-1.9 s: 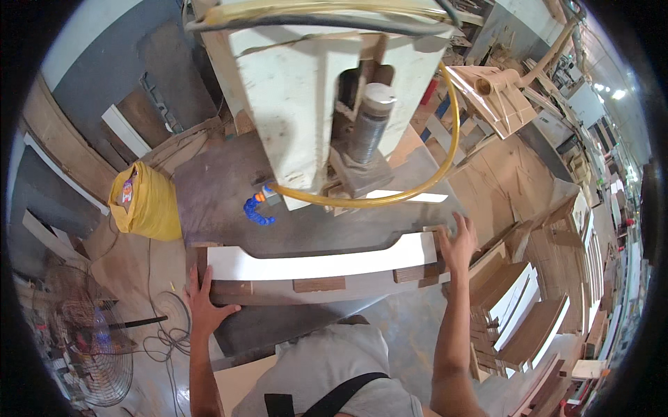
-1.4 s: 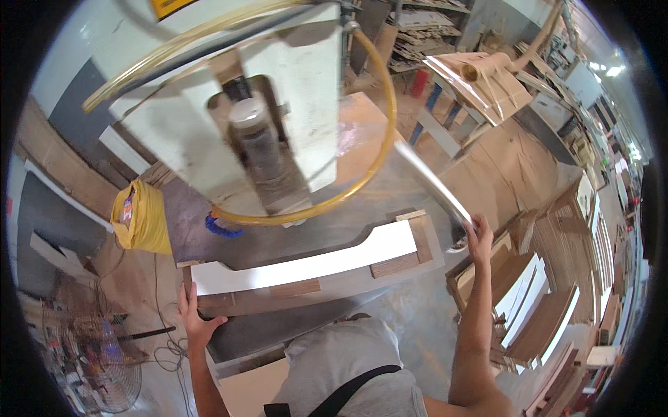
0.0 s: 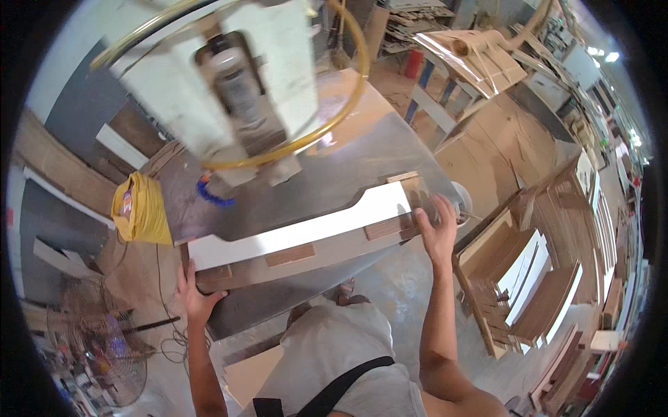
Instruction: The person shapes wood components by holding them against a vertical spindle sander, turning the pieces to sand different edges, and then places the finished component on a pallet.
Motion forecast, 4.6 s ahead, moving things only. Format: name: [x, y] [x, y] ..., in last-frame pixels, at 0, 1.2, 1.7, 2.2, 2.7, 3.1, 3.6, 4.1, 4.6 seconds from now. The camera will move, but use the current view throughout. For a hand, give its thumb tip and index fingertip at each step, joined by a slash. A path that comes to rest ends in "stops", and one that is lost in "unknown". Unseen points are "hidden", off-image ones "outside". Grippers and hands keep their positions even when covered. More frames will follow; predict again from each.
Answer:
brown wooden template jig: [303, 260] [288, 290] [316, 291] [331, 285] [334, 283] [330, 284] [328, 283] [326, 278] [318, 256]
white board with curved cutout: [301, 232] [272, 270] [296, 274] [309, 272] [312, 274] [309, 275] [307, 275] [306, 270] [296, 250]
left hand: [223, 296]/[191, 260] [275, 364]/[231, 357] [323, 369]/[281, 371] [349, 376]/[310, 372] [356, 376]/[317, 370] [353, 376]/[314, 369] [353, 375]/[314, 369] [352, 373]/[311, 366] [325, 359]/[287, 347]
right hand: [423, 210]/[435, 198] [330, 202]/[324, 171] [331, 189]/[319, 161] [336, 179]/[317, 150] [336, 176]/[314, 150] [331, 178]/[310, 152] [327, 178]/[309, 154] [323, 174]/[315, 157] [329, 151]/[325, 140]

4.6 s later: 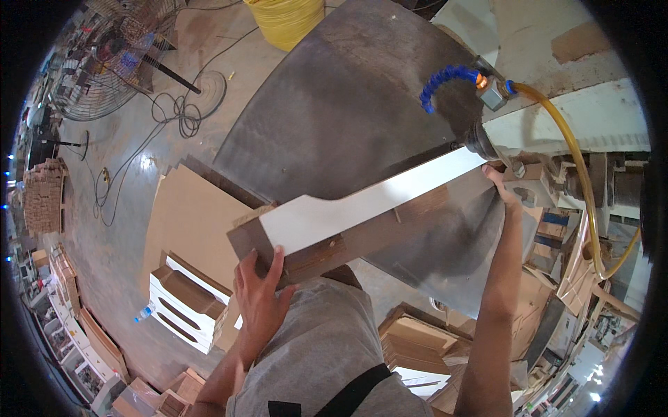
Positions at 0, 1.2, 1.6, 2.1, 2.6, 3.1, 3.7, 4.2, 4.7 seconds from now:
brown wooden template jig: [395, 220] [362, 247] [369, 254] [381, 258] [387, 253] [392, 226] [401, 180] [422, 174] [447, 200]
white board with curved cutout: [388, 193] [366, 218] [369, 226] [378, 230] [382, 226] [388, 198] [405, 153] [432, 149] [465, 185]
left hand: [290, 290]/[281, 250] [269, 311]/[251, 278] [275, 323]/[260, 292] [287, 333]/[275, 300] [293, 333]/[278, 296] [288, 302]/[277, 262] [283, 202]/[290, 166] [323, 146]/[334, 104] [381, 125]/[406, 97]
right hand: [485, 173]/[491, 162] [466, 191]/[485, 165] [468, 190]/[487, 161] [475, 188]/[486, 159] [474, 180]/[479, 169] [482, 170]/[490, 157] [493, 189]/[503, 182] [496, 218]/[517, 216] [480, 278]/[499, 287]

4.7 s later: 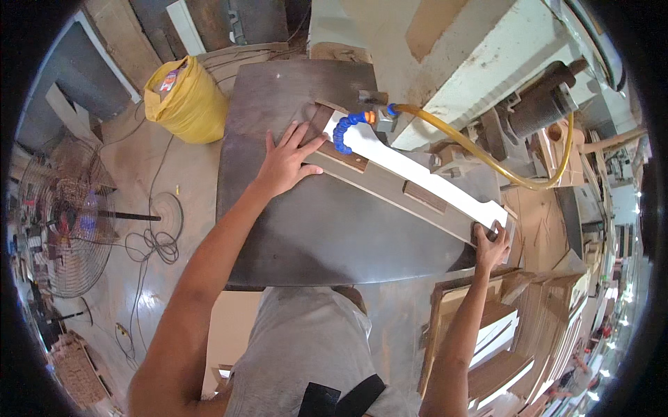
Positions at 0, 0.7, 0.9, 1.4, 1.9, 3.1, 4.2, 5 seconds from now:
brown wooden template jig: [407, 192] [407, 216] [404, 217] [406, 220] [392, 228] [392, 192] [384, 217] [367, 236]
white board with curved cutout: [413, 171] [423, 197] [421, 199] [423, 203] [409, 209] [411, 177] [408, 211] [388, 222]
left hand: [318, 172]/[324, 138] [340, 169]/[345, 136] [339, 169]/[347, 136] unknown
right hand: [477, 228]/[497, 222] [466, 278]/[487, 282] [463, 283]/[483, 288] [456, 290]/[476, 298] [458, 288]/[478, 288] [455, 262]/[477, 270] [425, 308]/[444, 323] [424, 316]/[447, 324]

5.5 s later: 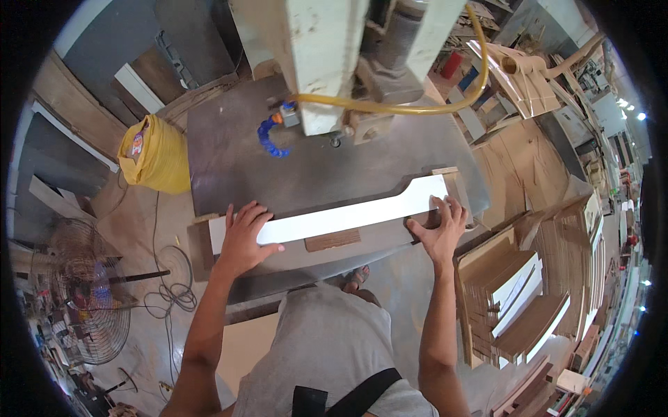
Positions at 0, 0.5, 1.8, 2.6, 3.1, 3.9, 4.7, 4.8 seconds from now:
brown wooden template jig: [330, 245] [438, 177] stops
white board with curved cutout: [332, 220] [352, 209] [459, 362] [473, 379] [406, 376] [348, 366] [340, 359] [338, 363]
left hand: [281, 249]/[269, 214] [268, 249]/[248, 228] [447, 301]/[461, 300] [492, 313]/[503, 317] [428, 336]/[441, 338] [402, 259]/[401, 253] [397, 257]/[396, 242] [397, 260]/[396, 245]
right hand: [411, 224]/[436, 201] [433, 199]/[464, 178] [469, 398]/[464, 406] [484, 370]/[471, 391] [412, 356]/[395, 367] [342, 351]/[342, 359] [344, 350]/[335, 363] [341, 355]/[335, 369]

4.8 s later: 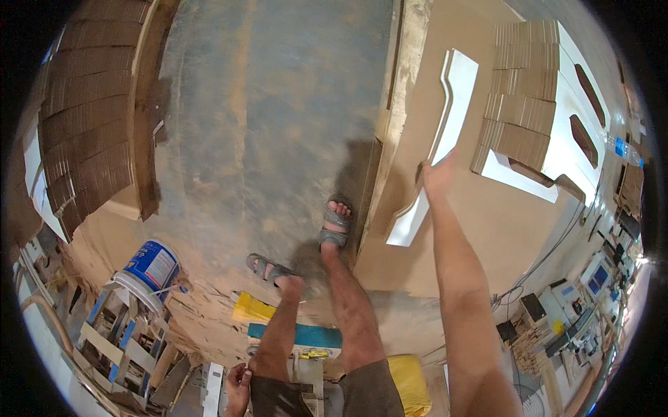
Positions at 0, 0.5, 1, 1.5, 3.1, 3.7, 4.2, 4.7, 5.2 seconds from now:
white board with curved cutout: [440, 149] [444, 138] [427, 152] stops
plain white rectangular board: hidden hidden hidden hidden [69, 348] outside outside outside outside
left hand: [248, 371]/[243, 366] [248, 371]/[244, 365] [241, 382]/[235, 374] [188, 360]/[192, 348] [330, 354]/[340, 342] outside outside outside outside
right hand: [423, 159]/[455, 146] [428, 150]/[461, 137] [405, 231]/[435, 210] [325, 262]/[356, 205] unknown

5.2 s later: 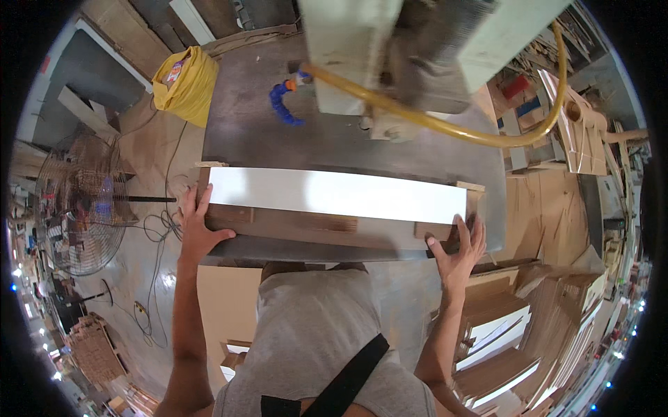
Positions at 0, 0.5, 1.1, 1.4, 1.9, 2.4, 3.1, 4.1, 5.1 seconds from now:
brown wooden template jig: [334, 225] [264, 214] [265, 188] [269, 184] [278, 180] [285, 179] [291, 175] [299, 169] [308, 167]
plain white rectangular board: [336, 194] [276, 180] [275, 154] [278, 151] [286, 147] [290, 146] [295, 142] [302, 138] [310, 138]
left hand: [230, 236]/[209, 187] [192, 229]/[175, 187] [193, 214]/[176, 177] [194, 212]/[177, 175] [198, 209]/[182, 170] [199, 208]/[185, 168] [206, 205]/[189, 165] [213, 199]/[195, 161] [217, 198]/[202, 159]
right hand: [430, 240]/[460, 218] [360, 220]/[402, 195] [365, 180]/[401, 155] [367, 176]/[403, 151] [380, 175]/[415, 152] [383, 174]/[416, 151] [388, 169]/[423, 146] [391, 165]/[425, 143] [401, 165]/[435, 143]

